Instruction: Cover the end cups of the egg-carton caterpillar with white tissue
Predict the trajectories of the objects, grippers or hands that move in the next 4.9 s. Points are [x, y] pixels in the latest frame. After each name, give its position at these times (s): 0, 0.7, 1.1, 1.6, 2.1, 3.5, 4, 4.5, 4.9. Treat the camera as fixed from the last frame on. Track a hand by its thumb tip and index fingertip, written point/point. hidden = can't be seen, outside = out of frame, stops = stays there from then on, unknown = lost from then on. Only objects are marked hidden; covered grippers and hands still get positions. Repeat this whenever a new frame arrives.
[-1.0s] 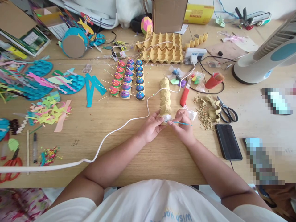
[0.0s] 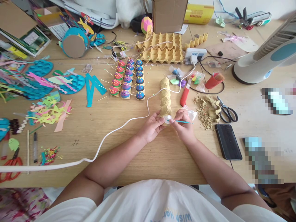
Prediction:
yellow egg-carton strip with white tip: [165, 101] [165, 101] [166, 101] [167, 101] [168, 102] [169, 103] [170, 104] [168, 102] [168, 101]

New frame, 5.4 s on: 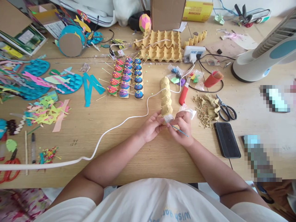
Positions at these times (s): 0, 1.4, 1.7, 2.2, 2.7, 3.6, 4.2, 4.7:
thin blue craft tool: [179, 131] [192, 117] [186, 120] [183, 122] stops
left hand: [167, 115]/[166, 108] [164, 114]/[164, 107] [164, 113]/[164, 103] [163, 112]/[164, 103] stops
right hand: [169, 120]/[172, 123] [185, 106]/[183, 109] [177, 108]/[176, 115] [171, 113]/[175, 116] [168, 114]/[175, 116] stops

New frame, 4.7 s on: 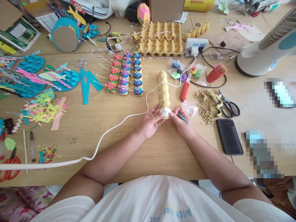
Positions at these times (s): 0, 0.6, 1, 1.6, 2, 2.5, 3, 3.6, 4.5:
right hand: [169, 111]/[175, 114] [170, 111]/[176, 113] [169, 111]/[175, 113] [169, 111]/[176, 113] [169, 111]/[176, 113] [169, 111]/[176, 113] [175, 108]/[175, 112] [170, 111]/[176, 113] [175, 107]/[172, 118]

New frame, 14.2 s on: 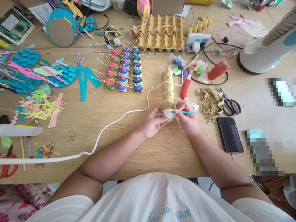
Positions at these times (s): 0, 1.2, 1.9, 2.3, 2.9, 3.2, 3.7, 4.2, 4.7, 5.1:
thin blue craft tool: [183, 112] [182, 113] [181, 114] [183, 115] [182, 117] [183, 119] [181, 119] [181, 118] [181, 117] [180, 119]
right hand: [174, 108]/[180, 111] [176, 108]/[180, 111] [172, 110]/[178, 113] [172, 112]/[178, 114] [172, 112]/[178, 115] stops

